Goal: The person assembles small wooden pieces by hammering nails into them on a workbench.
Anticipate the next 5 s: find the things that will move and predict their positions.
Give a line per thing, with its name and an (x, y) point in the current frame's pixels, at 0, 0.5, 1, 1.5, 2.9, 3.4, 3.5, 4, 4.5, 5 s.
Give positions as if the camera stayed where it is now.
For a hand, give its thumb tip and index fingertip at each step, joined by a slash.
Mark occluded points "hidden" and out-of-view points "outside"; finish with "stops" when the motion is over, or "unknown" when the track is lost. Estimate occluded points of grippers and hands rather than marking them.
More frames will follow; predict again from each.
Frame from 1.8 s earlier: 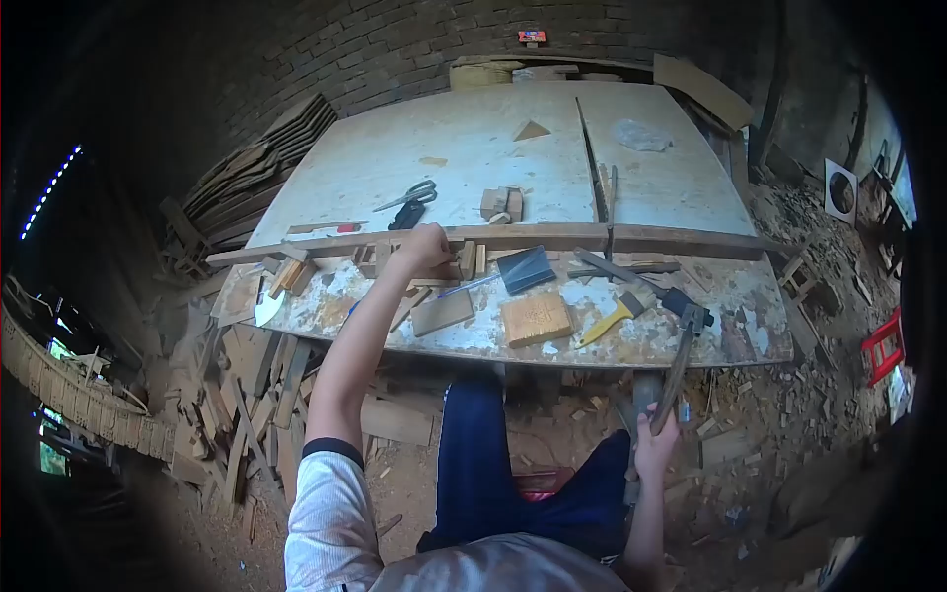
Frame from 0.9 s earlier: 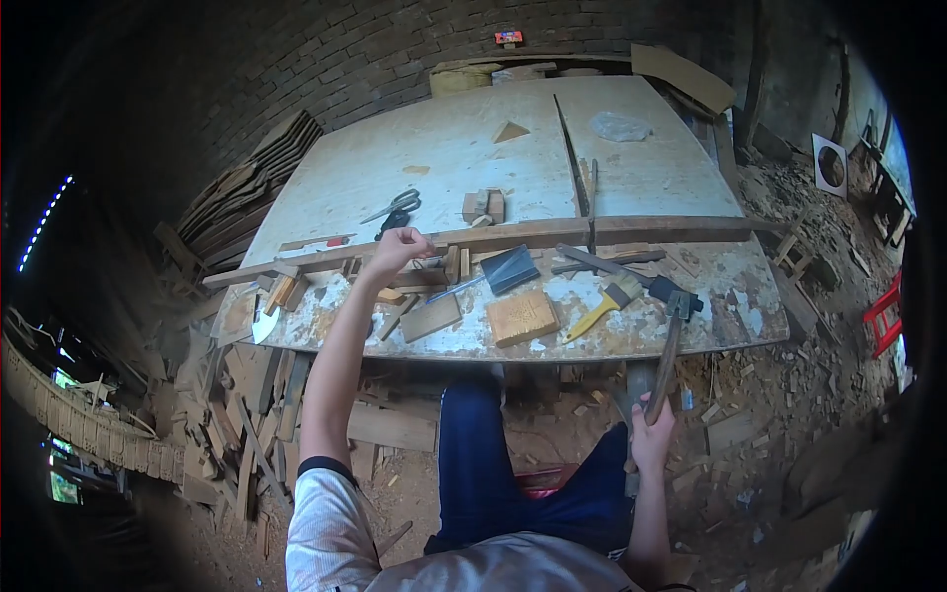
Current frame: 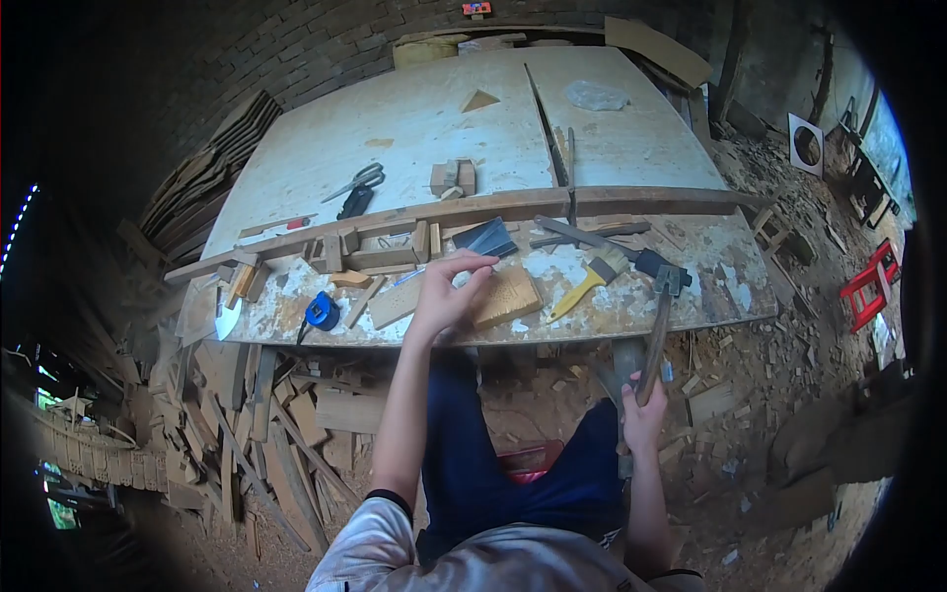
claw hammer with wooden handle: (657, 334) (658, 333) (662, 334) (663, 333) (662, 334) (631, 335) (594, 347) (544, 350) (511, 333) (503, 328)
small metal nail: (493, 265) (485, 277) (478, 283) (482, 284) (485, 287) (480, 288) stops
left hand: (487, 271)/(494, 260) (476, 285)/(485, 273) (471, 289)/(479, 273) (475, 291)/(484, 277) (480, 291)/(485, 274) (478, 290)/(474, 254) (478, 290)/(471, 254) (474, 292)/(466, 256) stops
right hand: (626, 388)/(632, 382) (625, 387)/(632, 378) (627, 382)/(634, 374) (626, 383)/(633, 374) (625, 382)/(633, 373) (594, 392)/(610, 368) (569, 393)/(575, 371) (521, 391)/(527, 370) (500, 361)/(511, 322) (495, 353)/(508, 310)

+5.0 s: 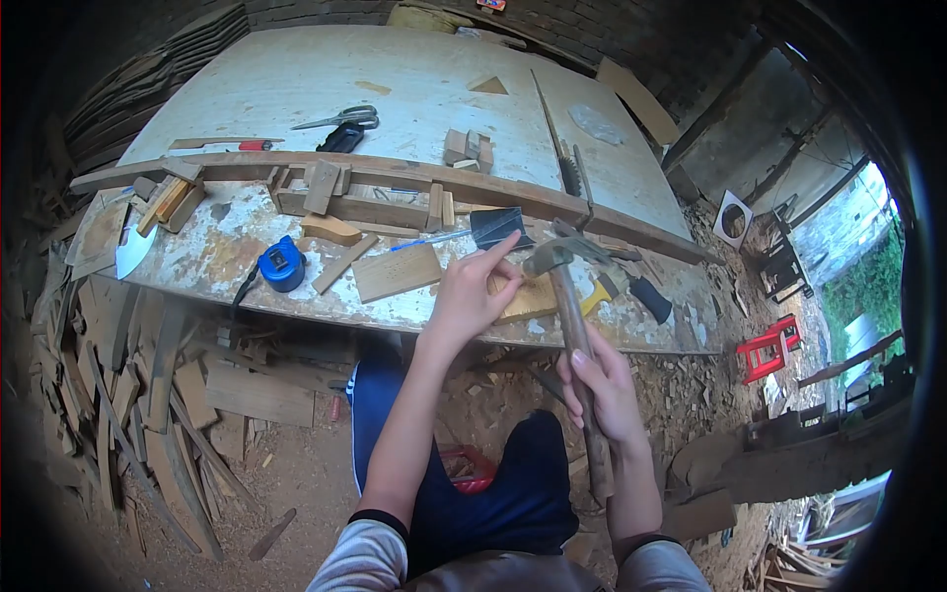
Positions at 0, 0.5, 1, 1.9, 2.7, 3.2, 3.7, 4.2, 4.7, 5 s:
claw hammer with wooden handle: (574, 329) (567, 331) (574, 330) (565, 331) (618, 331) (596, 333) (580, 336) (571, 328) (560, 334) (561, 335)
left hand: (514, 281)/(520, 233) (514, 281)/(517, 236) (514, 284)/(519, 246) (516, 284)/(519, 244) (531, 319)/(505, 209) (531, 321)/(504, 209) (531, 319)/(505, 207) (531, 316)/(517, 222) (530, 283)/(523, 249) (532, 280)/(522, 266)
right hand: (573, 354)/(569, 310) (568, 355)/(565, 312) (571, 355)/(564, 316) (567, 349)/(552, 323) (619, 357)/(606, 310) (590, 349)/(579, 313) (575, 358)/(570, 320) (567, 342)/(561, 310) (550, 352)/(551, 322) (551, 353)/(550, 324)

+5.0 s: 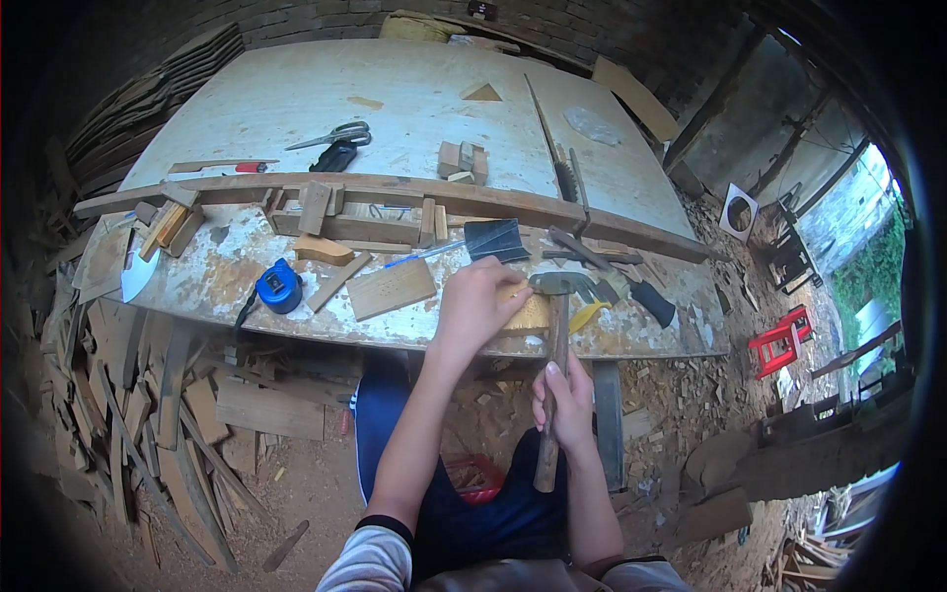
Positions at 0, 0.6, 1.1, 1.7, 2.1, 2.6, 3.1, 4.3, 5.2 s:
left hand: (526, 292)/(515, 278) (519, 286)/(515, 281) (523, 283)/(516, 276) (519, 281)/(513, 274) (519, 279)/(514, 275) (520, 287)/(511, 276) (508, 297)/(509, 290) stops
right hand: (548, 365)/(548, 335) (542, 367)/(544, 340) (539, 369)/(544, 342) (530, 374)/(541, 342) (529, 374)/(542, 342) (530, 376)/(540, 346) (533, 376)/(543, 348) (530, 376)/(543, 347) (549, 373)/(549, 340)

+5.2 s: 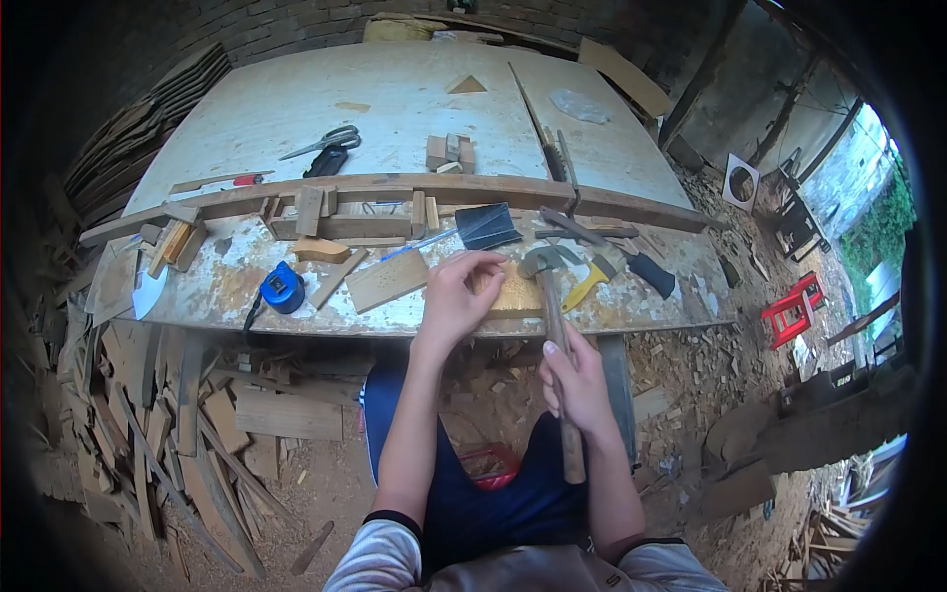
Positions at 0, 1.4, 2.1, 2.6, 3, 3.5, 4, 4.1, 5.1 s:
claw hammer with wooden handle: (556, 326) (550, 323) (548, 322) (578, 312) (589, 311) (595, 313) (556, 333) (555, 336) (564, 334)
left hand: (498, 277)/(499, 261) (497, 277)/(485, 241) (499, 282)/(473, 218) (523, 316)/(469, 208) (523, 320)/(469, 210) (521, 318)/(466, 208) (512, 299)/(497, 228) (506, 288)/(494, 231) (510, 264)/(505, 233)
right hand: (544, 347)/(544, 316) (547, 346)/(537, 311) (547, 338)/(536, 306) (583, 325)/(564, 287) (593, 330)/(573, 291) (595, 325)/(578, 287) (556, 352)/(547, 323) (555, 353)/(545, 326) (574, 344)/(547, 328)

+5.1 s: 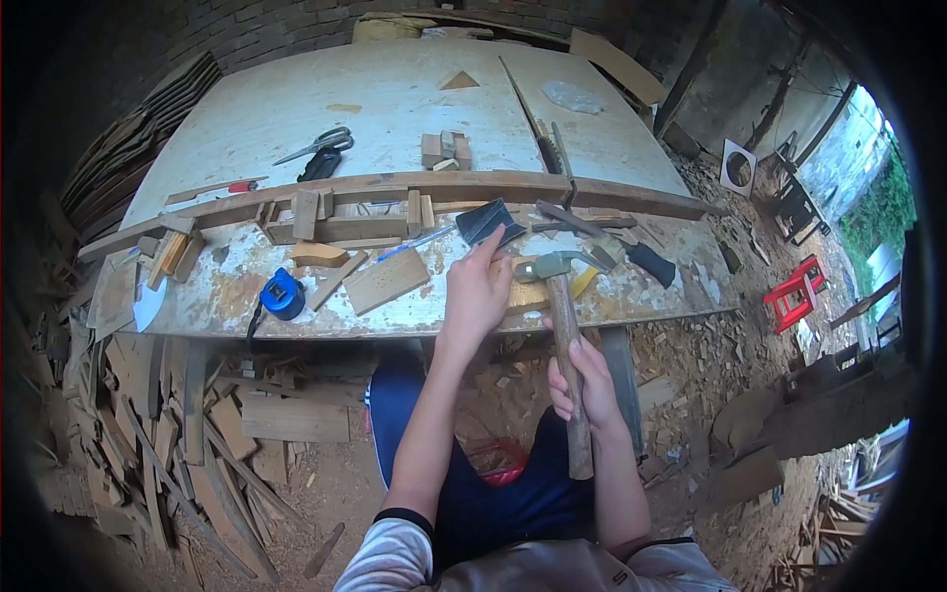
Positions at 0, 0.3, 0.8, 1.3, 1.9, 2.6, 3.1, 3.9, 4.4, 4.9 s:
left hand: (508, 260)/(502, 229) (505, 255)/(496, 231) (504, 250)/(502, 234) (505, 267)/(495, 266) (495, 266)/(493, 261) (497, 272)/(500, 263) (499, 274)/(502, 263) (501, 274)/(502, 263) (501, 275)/(504, 264) (501, 276)/(495, 241)

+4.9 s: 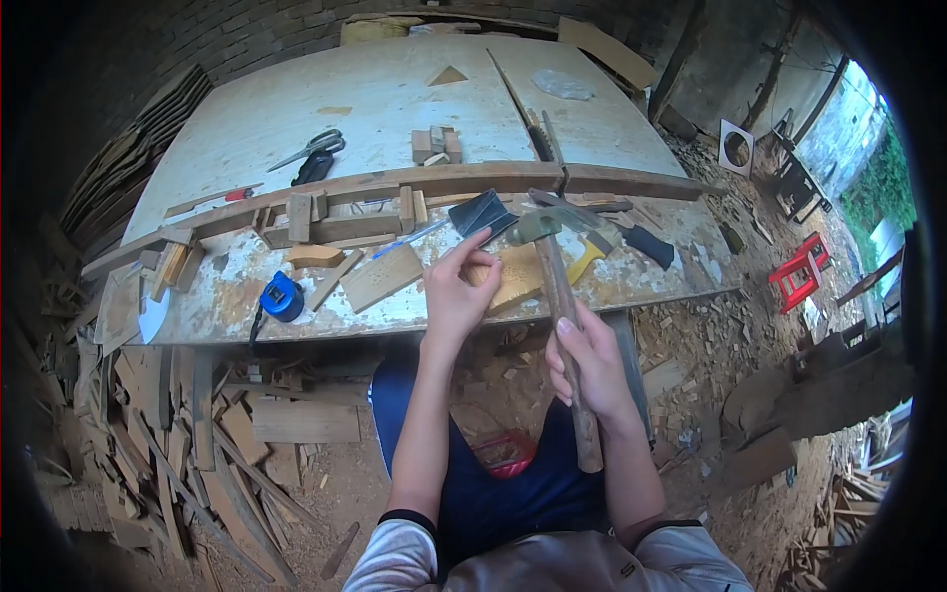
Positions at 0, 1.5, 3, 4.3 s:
left hand: (495, 266)/(486, 231) (498, 268)/(475, 220) (524, 297)/(455, 202) (504, 250)/(497, 227)
right hand: (558, 321)/(546, 290) (565, 318)/(543, 293) (565, 310)/(550, 279) (571, 334)/(559, 312)

